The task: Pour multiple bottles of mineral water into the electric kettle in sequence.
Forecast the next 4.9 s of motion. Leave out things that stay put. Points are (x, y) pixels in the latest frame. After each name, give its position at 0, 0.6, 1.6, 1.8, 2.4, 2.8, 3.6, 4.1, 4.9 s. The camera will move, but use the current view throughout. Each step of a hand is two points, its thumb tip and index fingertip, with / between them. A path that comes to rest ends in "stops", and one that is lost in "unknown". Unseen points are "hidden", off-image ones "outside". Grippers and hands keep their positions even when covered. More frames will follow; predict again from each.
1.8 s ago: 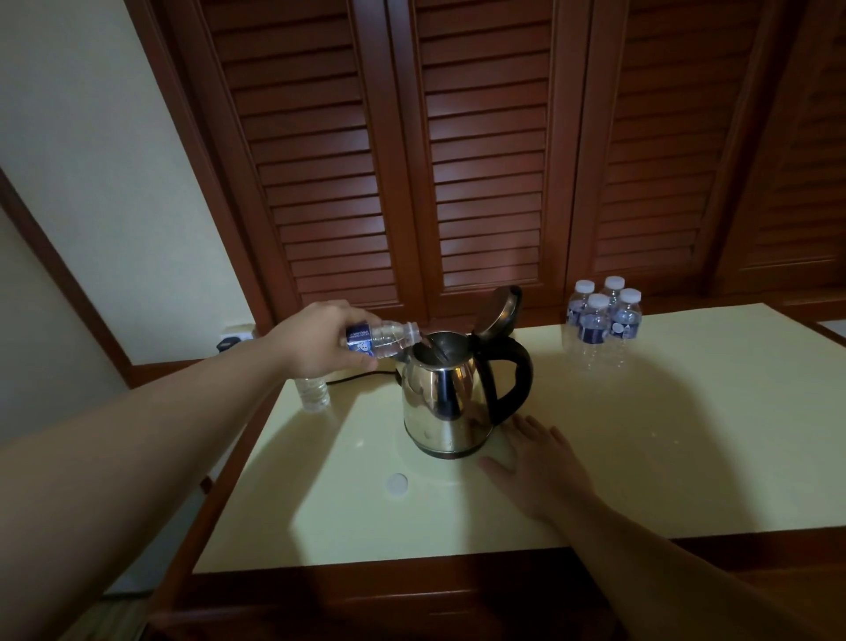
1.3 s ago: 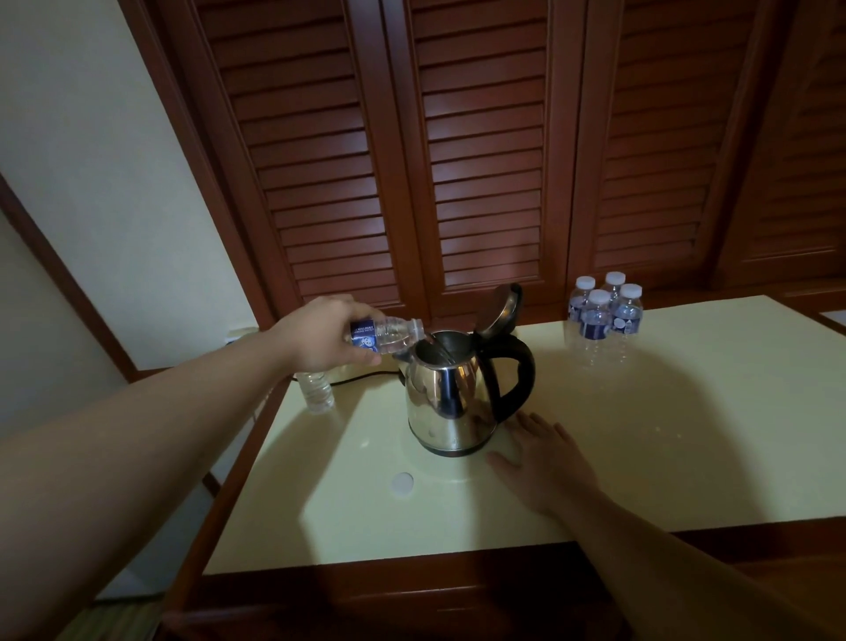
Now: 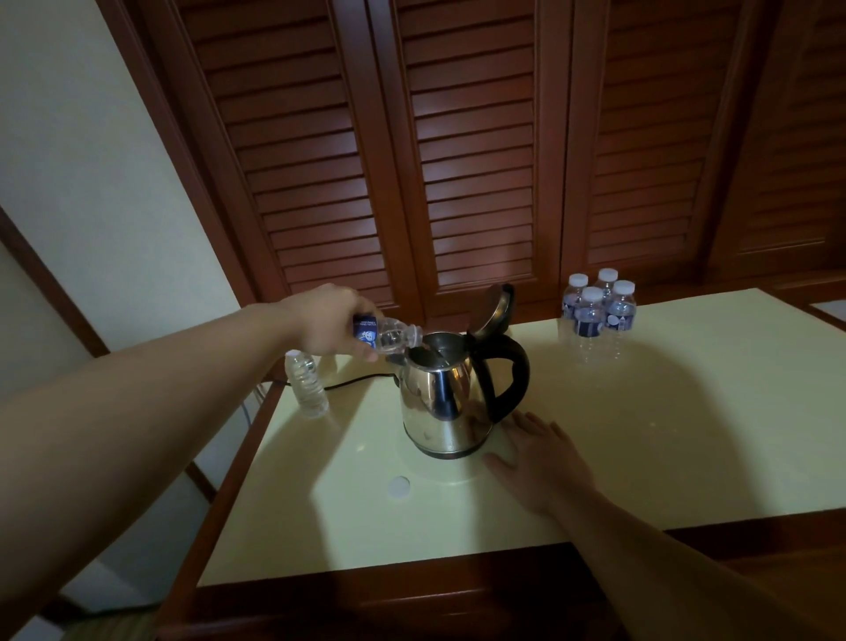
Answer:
water bottle with blue label: (368, 330) (381, 320) (373, 332) (357, 377) (305, 456) (318, 468) (378, 460) (510, 447) (616, 369)
white bottle cap: (399, 486) (399, 486) (399, 486) (399, 486) (398, 455) (397, 431) (436, 445) (565, 425) (619, 328)
left hand: (378, 358)/(377, 330) (393, 336)/(392, 317) (389, 347)/(385, 312) (374, 390)/(363, 356) (326, 472)/(321, 436) (331, 490)/(332, 444) (394, 487)/(398, 431) (556, 473)/(529, 411) (646, 377)/(619, 358)
right hand: (488, 450)/(501, 410) (489, 450)/(501, 408) (487, 450)/(500, 409) (487, 454)/(500, 427) (381, 504)/(408, 496) (384, 435)/(390, 435) (432, 439)/(437, 449) (563, 417)/(578, 434) (669, 394)/(674, 368)

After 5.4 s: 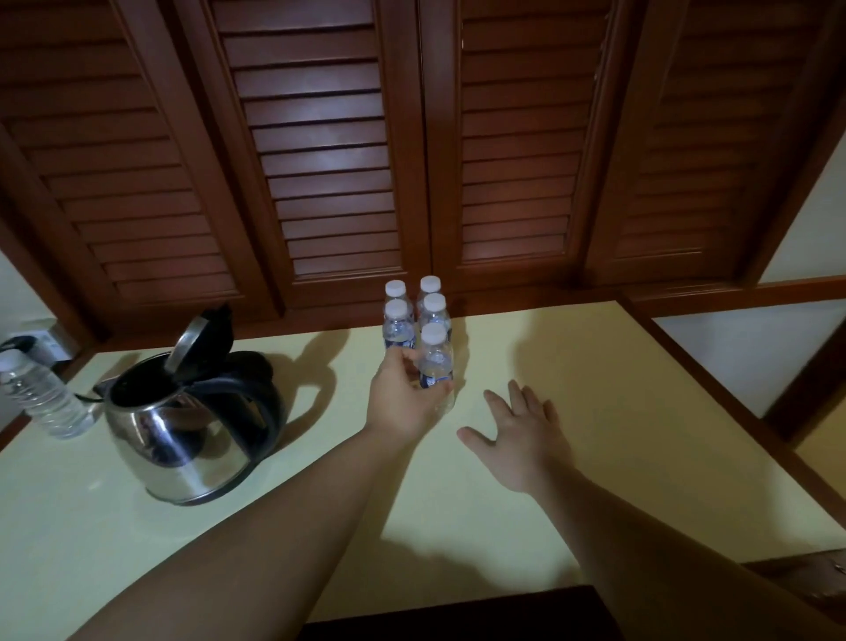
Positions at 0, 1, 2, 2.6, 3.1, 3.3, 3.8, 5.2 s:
clear unlabeled water bottle: (46, 397) (46, 397) (46, 397) (0, 438) outside outside outside outside
white bottle cap: (9, 361) (9, 361) (9, 361) outside outside outside outside hidden
left hand: (445, 385)/(424, 366) (246, 539)/(257, 515) (37, 420)/(8, 384) (11, 454)/(2, 443) outside outside outside (11, 456)/outside
right hand: (464, 425)/(490, 387) (275, 497)/(292, 501) (22, 537)/(82, 478) (16, 532)/(76, 481) outside outside outside (204, 506)/(244, 512)

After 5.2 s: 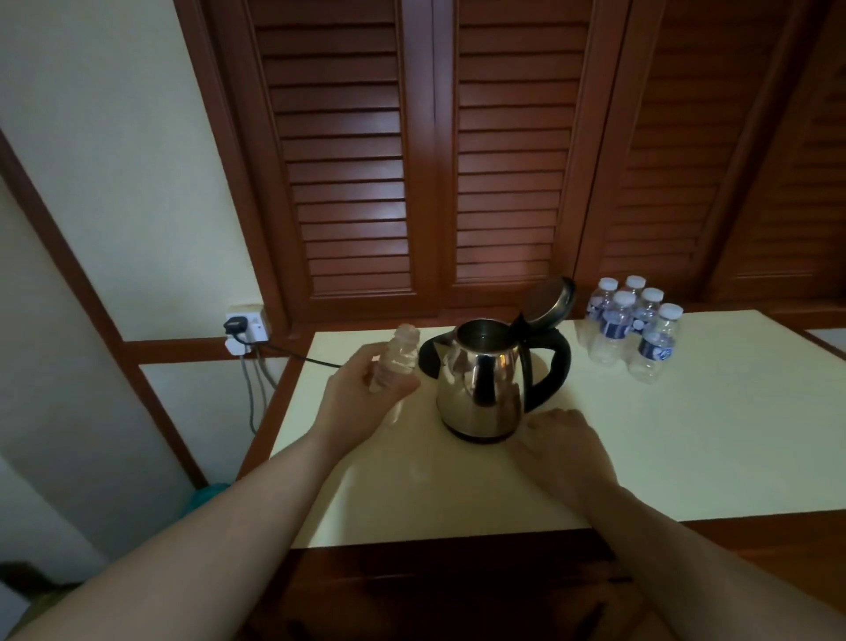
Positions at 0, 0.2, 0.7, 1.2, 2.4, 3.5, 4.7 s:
clear unlabeled water bottle: (393, 365) (414, 337) (427, 323) (421, 316) (421, 310) (435, 299) (435, 304)
left hand: (414, 381)/(399, 354) (439, 357)/(423, 327) (447, 347)/(435, 304) (436, 339)/(430, 292) (431, 337)/(434, 289) (433, 325)/(444, 286) (451, 330)/(439, 293)
right hand: (518, 438)/(532, 450) (513, 444)/(537, 403) stops

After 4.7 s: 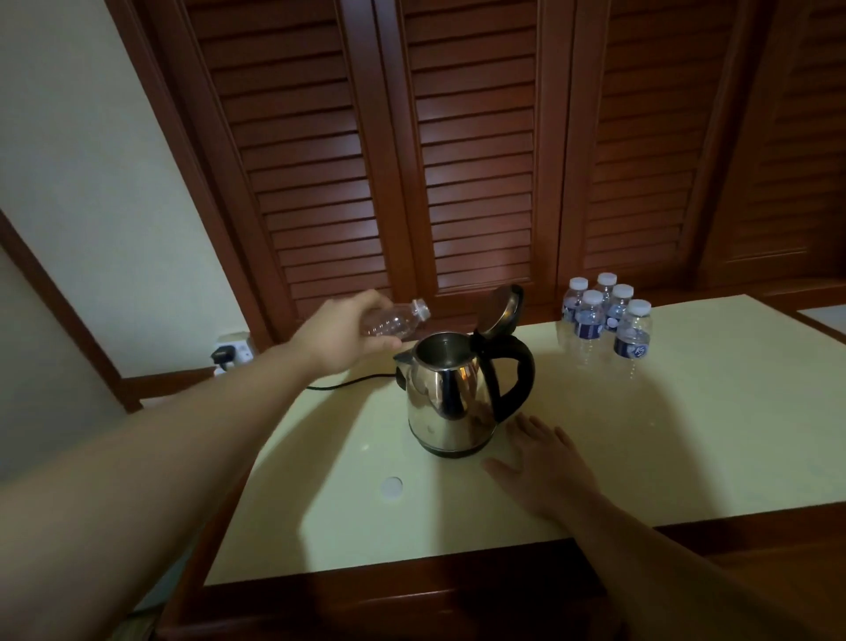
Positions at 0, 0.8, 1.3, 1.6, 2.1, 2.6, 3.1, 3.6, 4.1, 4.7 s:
clear unlabeled water bottle: (385, 324) (319, 453) (302, 470) (325, 470) (342, 464) (359, 459) (447, 448) (599, 414) (604, 358) (602, 344)
white bottle cap: (391, 488) (387, 465) (385, 449) (366, 457) (380, 457) (394, 450) (480, 430) (604, 373) (606, 323) (606, 310)
left hand: (402, 348)/(391, 312) (334, 476)/(324, 430) (309, 494)/(308, 447) (330, 497)/(335, 448) (352, 489)/(358, 442) (372, 489)/(374, 439) (465, 472)/(455, 436) (627, 420)/(585, 396) (621, 360)/(595, 344) (614, 350)/(585, 332)
right hand: (488, 455)/(510, 414) (388, 501)/(403, 475) (376, 455)/(382, 452) (364, 468)/(363, 447) (378, 445)/(391, 470) (392, 443)/(404, 458) (498, 434)/(502, 425) (659, 400)/(671, 390) (652, 399)/(671, 370) (652, 397)/(669, 369)

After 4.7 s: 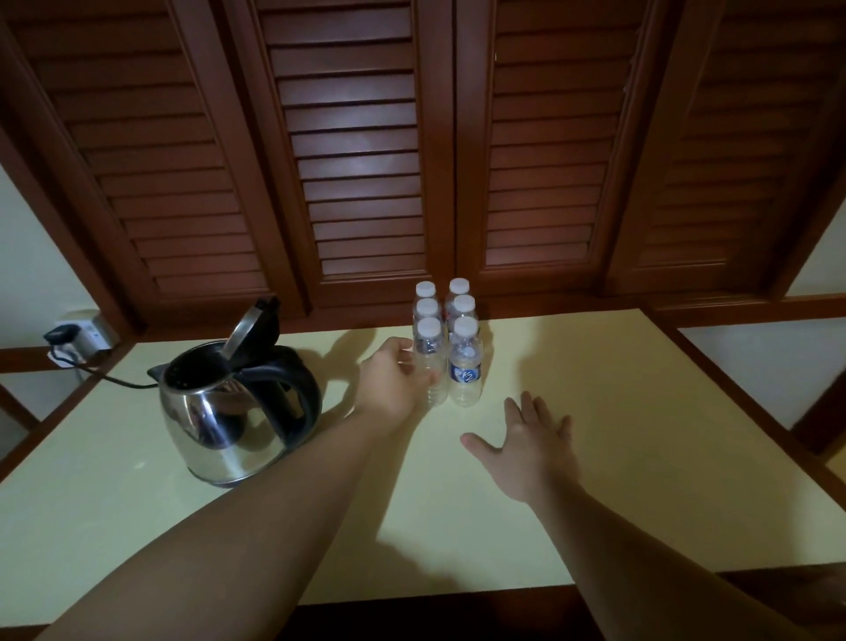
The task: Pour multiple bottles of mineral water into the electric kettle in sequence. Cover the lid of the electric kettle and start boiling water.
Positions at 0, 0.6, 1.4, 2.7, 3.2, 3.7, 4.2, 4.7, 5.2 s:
steel electric kettle with hinged lid: (226, 415) (226, 415) (226, 415) (226, 415) (224, 411) (192, 357) (209, 311) (222, 324) (229, 331)
left hand: (437, 373)/(413, 348) (369, 473)/(371, 449) (189, 435)/(167, 379) (183, 439)/(176, 392) (201, 439)/(199, 370) (180, 371)/(165, 309) (192, 317)/(167, 259) (207, 330)/(187, 278) (219, 339)/(196, 284)
right hand: (468, 430)/(511, 395) (444, 441)/(471, 424) (239, 328)/(273, 300) (188, 393)/(250, 314) (248, 419)/(288, 362) (195, 346)/(269, 280) (219, 297)/(278, 236) (232, 312)/(281, 254) (247, 325)/(286, 265)

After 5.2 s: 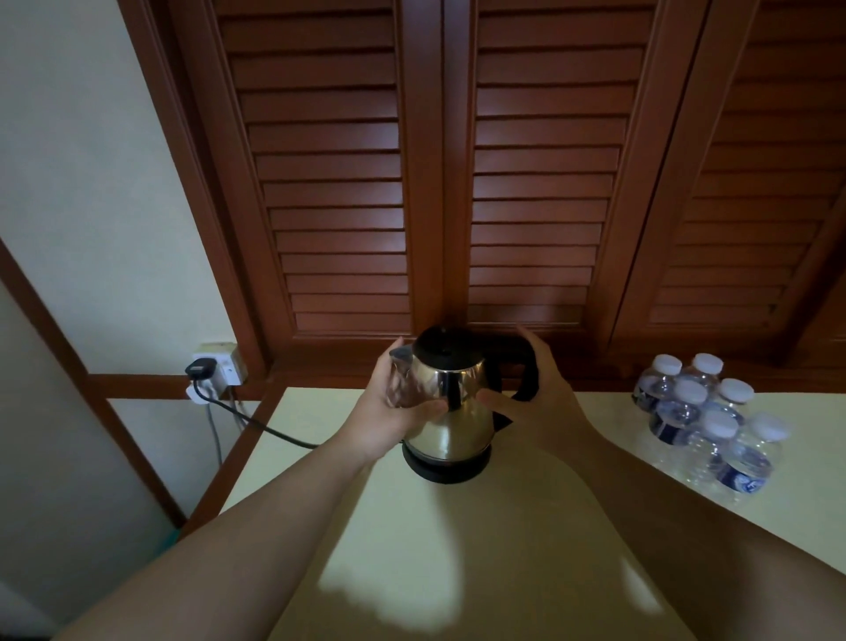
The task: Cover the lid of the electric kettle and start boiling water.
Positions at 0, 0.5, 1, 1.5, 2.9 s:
steel electric kettle with hinged lid: (448, 400) (446, 401) (447, 404) (445, 414) (423, 472)
left hand: (444, 412)/(403, 340) (436, 410)/(410, 343) (444, 417)/(417, 355) (446, 428)/(419, 369) (425, 492)/(390, 414)
right hand: (478, 397)/(515, 328) (474, 395)/(512, 331) (479, 402)/(513, 338) (475, 411)/(510, 346) (463, 463)/(497, 384)

